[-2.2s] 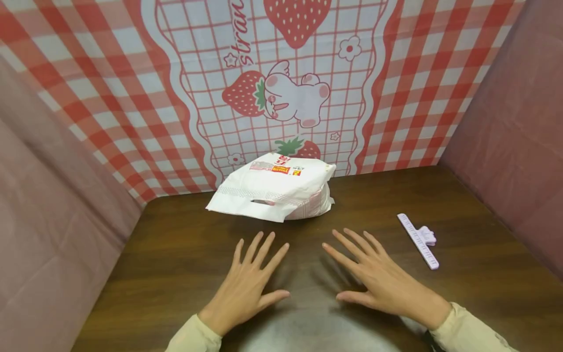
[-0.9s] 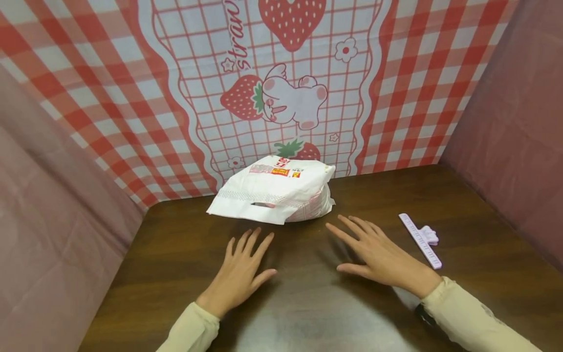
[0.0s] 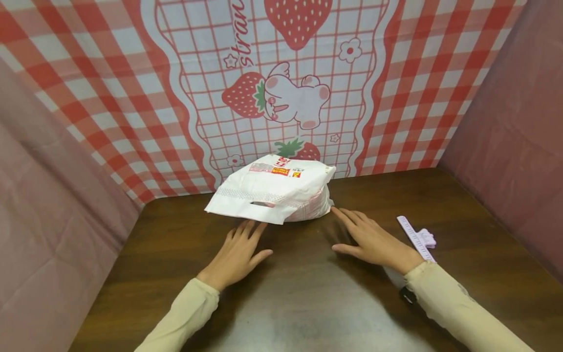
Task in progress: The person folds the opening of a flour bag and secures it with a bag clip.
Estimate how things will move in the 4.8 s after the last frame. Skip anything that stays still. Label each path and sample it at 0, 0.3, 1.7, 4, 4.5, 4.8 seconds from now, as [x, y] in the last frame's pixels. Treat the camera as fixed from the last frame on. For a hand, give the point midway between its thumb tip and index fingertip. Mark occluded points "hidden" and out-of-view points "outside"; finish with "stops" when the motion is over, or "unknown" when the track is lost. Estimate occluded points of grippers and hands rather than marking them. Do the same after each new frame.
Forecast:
white flour bag with red print: [279, 190] [279, 190] [279, 190] [278, 201] [279, 205] [279, 209]
left hand: [275, 233] [276, 227] [263, 189] [268, 210] [270, 219] [269, 220]
right hand: [338, 227] [334, 221] [323, 201] [320, 209] [321, 213] [323, 218]

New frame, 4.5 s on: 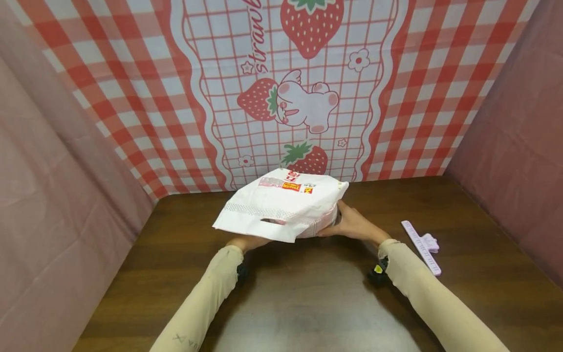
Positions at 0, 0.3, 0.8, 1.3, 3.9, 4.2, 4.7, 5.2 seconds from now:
white flour bag with red print: [287, 204] [287, 207] [289, 215] [288, 226] [294, 266] stops
left hand: [277, 218] [276, 219] [277, 226] [275, 232] unknown
right hand: [327, 213] [328, 218] [330, 225] [332, 238] [351, 269] [369, 255] [388, 241] [368, 250]

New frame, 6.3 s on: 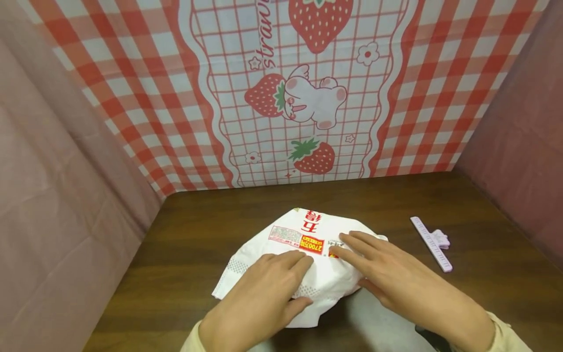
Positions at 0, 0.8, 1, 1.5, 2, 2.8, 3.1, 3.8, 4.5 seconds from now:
white flour bag with red print: [301, 262] [301, 261] [302, 260] [305, 257] [311, 257] [310, 255] [323, 254] [322, 247] [309, 231]
left hand: [314, 289] [319, 287] [319, 288] [318, 271] [305, 252] [297, 240] [303, 225] [269, 210] [244, 201]
right hand: [350, 265] [352, 252] [358, 249] [360, 248] [369, 241] [372, 225] [377, 224] [383, 221] [355, 193]

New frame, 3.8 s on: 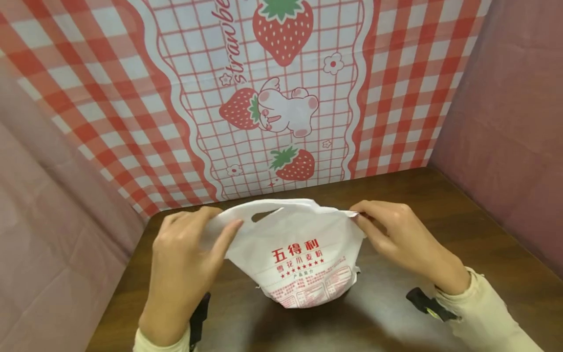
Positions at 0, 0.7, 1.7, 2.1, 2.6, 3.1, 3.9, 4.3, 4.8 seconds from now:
white flour bag with red print: [295, 250] [283, 236] [291, 228] [292, 229] [290, 227] [290, 229] stops
left hand: [241, 219] [217, 213] [211, 198] [210, 197] [208, 196] [206, 198] [229, 202] [210, 195] [209, 209]
right hand: [355, 220] [325, 196] [359, 221] [367, 220] [366, 216] [355, 212] [348, 209] [351, 209] [352, 205]

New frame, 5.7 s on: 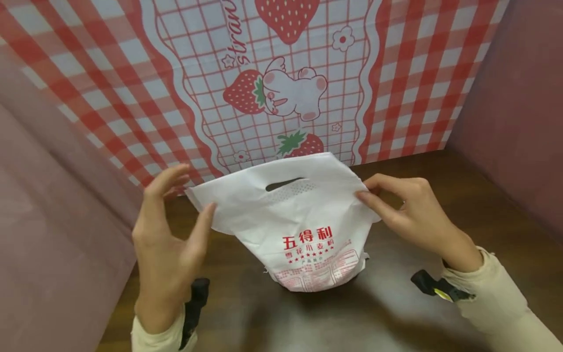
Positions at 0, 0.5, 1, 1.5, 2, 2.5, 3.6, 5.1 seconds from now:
white flour bag with red print: [297, 221] [302, 222] [302, 226] [294, 231] [290, 230] [292, 227] [292, 228] [293, 233]
left hand: [213, 187] [301, 173] [294, 172] [283, 177] [277, 172] [273, 171] [278, 179] [283, 201]

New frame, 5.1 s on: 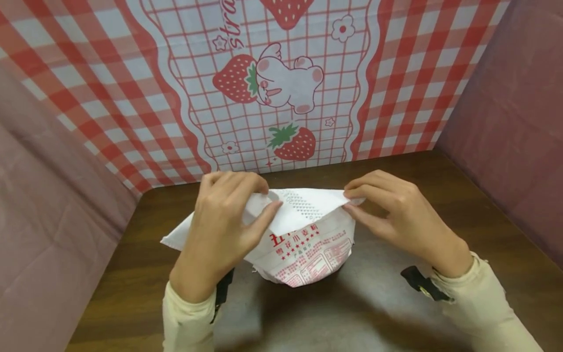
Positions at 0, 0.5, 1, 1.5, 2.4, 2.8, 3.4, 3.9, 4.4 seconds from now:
left hand: [278, 199] [278, 209] [280, 208] [279, 202] [285, 197] [290, 191] [293, 194] [292, 196] [295, 198]
right hand: [350, 201] [346, 200] [347, 203] [347, 202] [350, 212] [354, 219] [336, 217] [317, 211] [300, 205]

